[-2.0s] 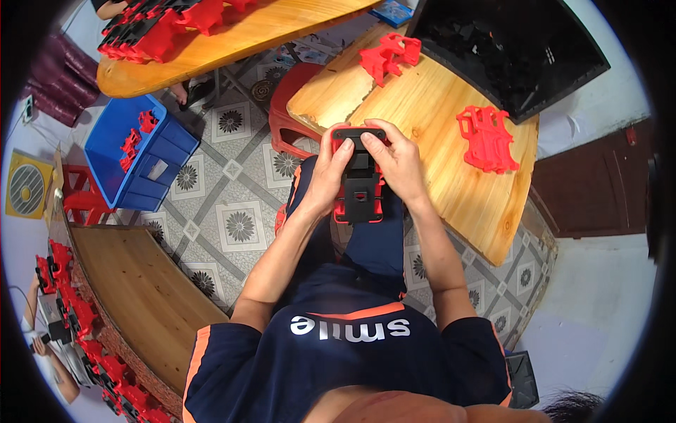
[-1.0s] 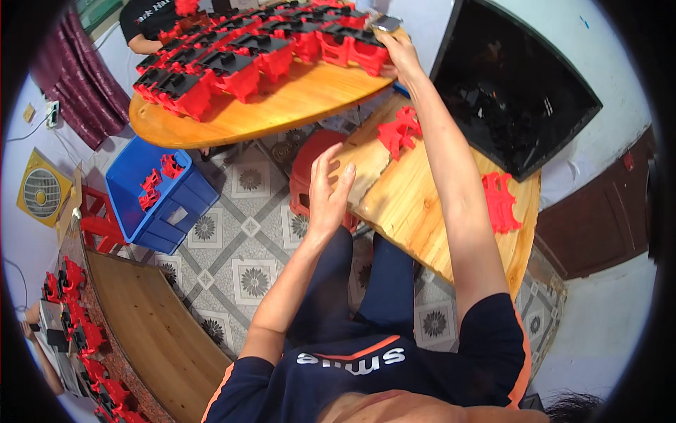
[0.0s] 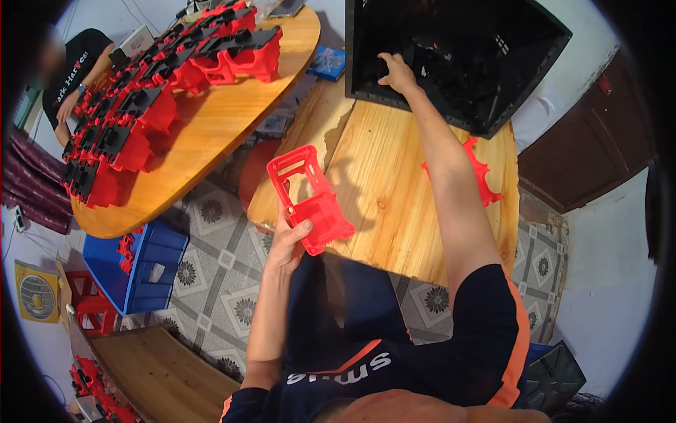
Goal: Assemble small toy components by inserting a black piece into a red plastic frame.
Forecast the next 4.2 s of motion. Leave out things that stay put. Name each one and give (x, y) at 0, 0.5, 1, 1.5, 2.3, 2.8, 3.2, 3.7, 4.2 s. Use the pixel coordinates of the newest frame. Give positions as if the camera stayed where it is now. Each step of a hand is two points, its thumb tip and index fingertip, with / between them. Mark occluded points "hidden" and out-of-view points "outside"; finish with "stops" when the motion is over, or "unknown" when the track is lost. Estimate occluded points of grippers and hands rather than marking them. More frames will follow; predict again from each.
red plastic frame: (309, 199) (307, 220) (296, 250) (291, 266) (308, 275) (232, 135) (232, 85) (207, 91) (207, 91)
black plastic insert: hidden (371, 173) (373, 189) (299, 251) (316, 268) (218, 107) (208, 73) (198, 72) (188, 72)
red plastic frame: (444, 188) (444, 188) (444, 188) (444, 188) (444, 188) (444, 188) (444, 188) (444, 188) (431, 173)
red plastic frame: (480, 172) (480, 172) (480, 172) (480, 172) (480, 172) (480, 172) (480, 172) (480, 172) (451, 169)
left hand: (309, 221)/(291, 187) (282, 216)/(281, 198) (271, 249)/(267, 225) (285, 262)/(264, 230) (299, 257)/(272, 224) (181, 146)/(176, 139) (241, 103)/(215, 70) (213, 112)/(171, 86) (448, 209)/(446, 167)
right hand: (378, 82)/(380, 56) (380, 185)/(390, 166) (363, 176)/(353, 171) (323, 263)/(337, 255) (296, 235)/(299, 213) (261, 103)/(270, 97) (266, 31)/(297, 33) (262, 79)/(286, 56) (457, 186)/(457, 188)

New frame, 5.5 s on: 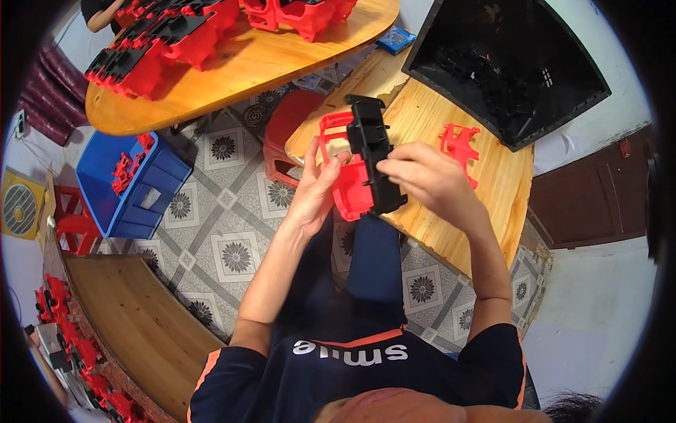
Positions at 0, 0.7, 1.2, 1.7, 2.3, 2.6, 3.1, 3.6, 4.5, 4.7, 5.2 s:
red plastic frame: (345, 169) (333, 195) (321, 191) (105, 172) (94, 75) (110, 48) hidden hidden hidden hidden hidden
black plastic insert: (375, 153) (355, 189) (339, 177) (105, 165) (86, 66) (107, 43) hidden hidden hidden hidden hidden
red and black toy assembly: (106, 70) (106, 70) (106, 70) (106, 70) (106, 70) (106, 70) (104, 62) (110, 47) (83, 56) (83, 56) hidden
red and black toy assembly: (132, 72) (132, 72) (132, 72) (132, 72) (132, 72) (132, 72) (132, 72) (132, 72) (104, 69) stops
red and black toy assembly: (185, 38) (185, 38) (185, 38) (185, 38) (185, 38) (185, 38) (185, 38) (185, 38) (178, 40) (161, 61) hidden
left hand: (335, 159)/(319, 140) (346, 185)/(315, 149) (317, 149)/(293, 121) (116, 174)/(102, 170) (84, 57)/(75, 80) (104, 34)/(103, 40) (99, 70)/(96, 53) (93, 46)/(82, 58) (122, 76)/(80, 73) (158, 98)/(107, 80) (171, 86)/(118, 80)
right hand: (399, 180)/(387, 166) (380, 166)/(391, 138) (374, 188)/(362, 128) (168, 193)/(176, 101) (183, 117)/(157, 90) (183, 133)/(163, 105) (183, 139)/(161, 110) (178, 132)/(158, 107) (199, 59)/(204, 20) (186, 85)/(181, 39) (407, 162)/(428, 144)

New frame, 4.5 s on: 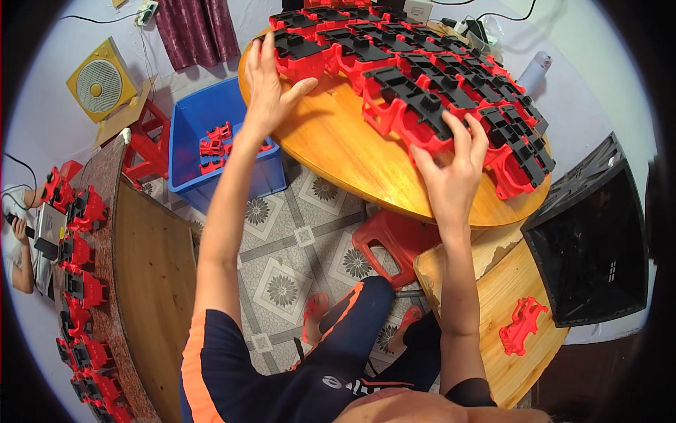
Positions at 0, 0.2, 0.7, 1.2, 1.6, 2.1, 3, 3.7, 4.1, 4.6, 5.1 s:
red plastic frame: (522, 326) (522, 326) (522, 326) (492, 314) (474, 330) (461, 338) (449, 339) (436, 346) (433, 355) (478, 256) (488, 193)
black plastic insert: hidden hidden hidden hidden (524, 294) (514, 301) (493, 322) (459, 344) (449, 357) (489, 216) (490, 163)
red and black toy assembly: (408, 107) (385, 118) hidden hidden hidden hidden hidden hidden (384, 100) stops
left hand: (316, 80)/(270, 34) (370, 162)/(321, 86) (400, 172)/(358, 117) (490, 319)/(483, 279) (457, 317)/(457, 295) (452, 336)/(441, 290) (436, 319)/(442, 299) (437, 332)/(433, 290) (455, 340)/(449, 304) (478, 230)/(419, 174) (496, 206)/(502, 165)
right hand: (419, 148)/(448, 116) (396, 166)/(428, 124) (496, 321)/(519, 317) (517, 318)/(519, 308) (520, 311)/(536, 294) (504, 308)/(519, 288) (504, 327)/(509, 320) (450, 363)/(465, 365) (467, 337)/(475, 321) (506, 250)/(506, 236) (550, 185)/(543, 184)

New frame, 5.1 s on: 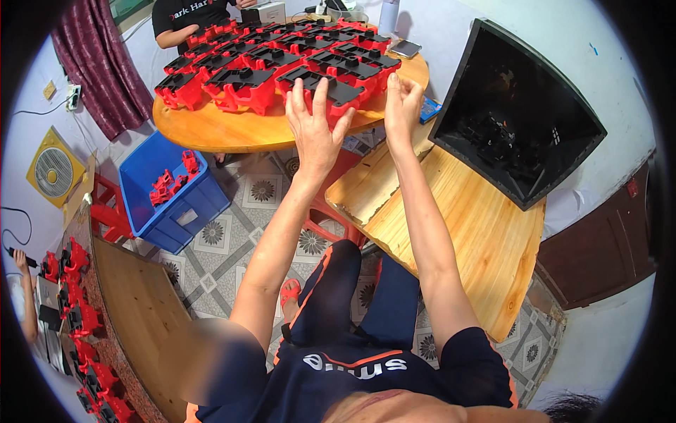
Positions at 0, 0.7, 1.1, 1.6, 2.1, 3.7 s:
bunch of red plastic frames: hidden hidden hidden (496, 241) (496, 241) (465, 213)
left hand: (351, 113)/(325, 80) (350, 97)/(296, 63) (377, 141)/(331, 112) (442, 270)/(461, 257) (433, 273)/(451, 264) (458, 208)/(450, 200)
right hand: (391, 74)/(402, 82) (415, 109)/(425, 102) (536, 331)/(544, 326) (502, 353)/(501, 352) (496, 363)/(496, 367) (480, 222)/(476, 215)

